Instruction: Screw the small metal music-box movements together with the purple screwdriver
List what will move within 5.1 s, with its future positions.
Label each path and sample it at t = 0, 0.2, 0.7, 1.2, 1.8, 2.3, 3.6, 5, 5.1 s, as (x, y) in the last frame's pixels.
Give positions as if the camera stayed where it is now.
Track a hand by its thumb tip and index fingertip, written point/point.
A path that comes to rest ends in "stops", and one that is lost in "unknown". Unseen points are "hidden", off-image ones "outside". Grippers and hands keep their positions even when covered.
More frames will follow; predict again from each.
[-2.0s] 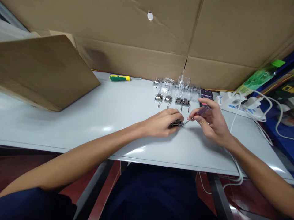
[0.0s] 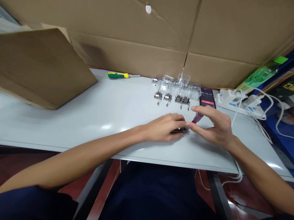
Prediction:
purple-handled screwdriver: (196, 119) (196, 118) (198, 118) (203, 121) (192, 122) (198, 110) (194, 121) (225, 89) (235, 91)
metal music-box movement: (180, 130) (180, 130) (179, 130) (180, 130) (179, 129) (182, 122) (157, 118) (190, 127) (195, 118)
left hand: (182, 133)/(188, 132) (182, 134)/(188, 132) (183, 134)/(189, 131) (183, 134)/(188, 131) (181, 134)/(187, 130) (184, 124)/(188, 122) (156, 123)/(165, 122) (187, 127)/(189, 131) (194, 123)/(193, 124)
right hand: (192, 124)/(194, 109) (195, 123)/(194, 107) (194, 122)/(193, 109) (202, 121)/(197, 110) (195, 119)/(186, 107) (197, 114)/(196, 113) (188, 122)/(187, 123) (220, 87)/(216, 86) (229, 90)/(224, 88)

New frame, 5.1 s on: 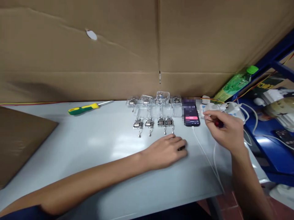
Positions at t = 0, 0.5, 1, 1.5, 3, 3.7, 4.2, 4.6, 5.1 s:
purple-handled screwdriver: (215, 121) (213, 155) (197, 163) (191, 160) hidden (165, 166) (167, 173) (167, 168) (166, 164)
metal music-box movement: (181, 148) (190, 144) (180, 131) (181, 125) (179, 122) stops
left hand: (181, 155)/(181, 155) (182, 149)/(189, 145) (181, 131)/(177, 131) (175, 128)/(175, 128) (159, 167)/(163, 162) (158, 164)/(153, 166) (161, 171)/(154, 167) (157, 166)/(149, 164) (152, 160)/(146, 156)
right hand: (209, 119)/(205, 116) (206, 152)/(201, 153) (196, 166)/(190, 161) (189, 161)/(185, 159) (163, 169)/(164, 170) (162, 167)/(161, 168) (163, 174)/(160, 175) (164, 171)/(160, 167) (164, 168)/(161, 165)

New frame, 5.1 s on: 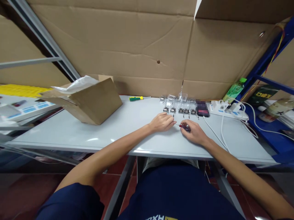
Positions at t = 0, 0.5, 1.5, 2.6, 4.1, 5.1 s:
purple-handled screwdriver: (184, 126) (193, 120) (187, 108) (185, 111) (180, 111) (181, 111)
metal music-box movement: (166, 110) (168, 110) (178, 128) (177, 128) (175, 126) (176, 126)
left hand: (176, 122)/(171, 124) (169, 111)/(168, 110) (181, 132)/(182, 129) (180, 130)/(182, 130) (179, 127)/(181, 126) (181, 126)/(179, 124)
right hand: (183, 129)/(181, 127) (190, 122)/(191, 120) (185, 98)/(188, 110) (182, 105)/(187, 113) (176, 111)/(177, 115) (178, 111)/(179, 109)

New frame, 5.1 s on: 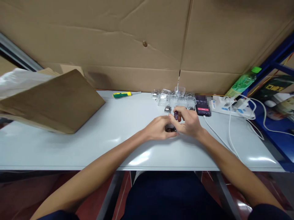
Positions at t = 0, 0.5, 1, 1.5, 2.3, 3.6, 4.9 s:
left hand: (177, 133)/(175, 128) (173, 134)/(175, 131) (174, 125)/(174, 126) (175, 124)/(175, 126) (174, 122)/(168, 125) (174, 122)/(171, 126) (171, 127)/(168, 131)
right hand: (172, 116)/(174, 114) (174, 116)/(171, 109) (174, 117)/(169, 103) (174, 118)/(169, 106) (174, 119)/(169, 106) (174, 120)/(168, 109) (171, 121)/(166, 107)

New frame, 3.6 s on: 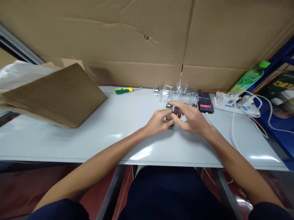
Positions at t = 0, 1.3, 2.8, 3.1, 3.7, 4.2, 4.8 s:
purple-handled screwdriver: (175, 112) (176, 115) (181, 107) (181, 113) (177, 110) stops
left hand: (176, 118)/(172, 122) (172, 123)/(170, 127) (176, 122)/(176, 124) (176, 125)/(176, 129) (175, 124)/(174, 129) (175, 124)/(174, 129) (175, 132)/(177, 127)
right hand: (175, 116)/(169, 105) (172, 117)/(168, 102) (176, 111)/(175, 96) (173, 115)/(172, 100) (174, 114)/(171, 105) (175, 115)/(172, 108) (179, 115)/(170, 107)

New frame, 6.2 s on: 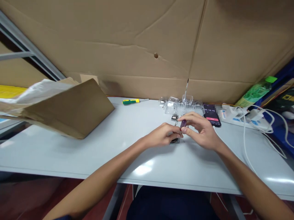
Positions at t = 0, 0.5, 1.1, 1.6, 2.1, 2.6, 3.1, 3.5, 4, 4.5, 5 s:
purple-handled screwdriver: (182, 126) (181, 125) (182, 124) (183, 125) (182, 125) (189, 121) (204, 113) (200, 114) (217, 106) (209, 110) (208, 111)
left hand: (180, 136)/(183, 139) (182, 136)/(181, 138) (183, 137)/(182, 138) (183, 137)/(182, 137) (181, 136)/(177, 136) (180, 137)/(181, 135) (184, 141)/(186, 142) (187, 143)/(187, 145) (199, 137)/(201, 140) (174, 136)/(179, 137) (175, 132)/(178, 135)
right hand: (183, 130)/(178, 121) (182, 130)/(178, 119) (183, 129)/(178, 117) (181, 130)/(178, 113) (180, 131)/(180, 112) (185, 126)/(188, 111) (196, 116)/(202, 104) (194, 119)/(198, 106) (208, 108)/(213, 99) (203, 114)/(205, 103) (203, 114)/(204, 104)

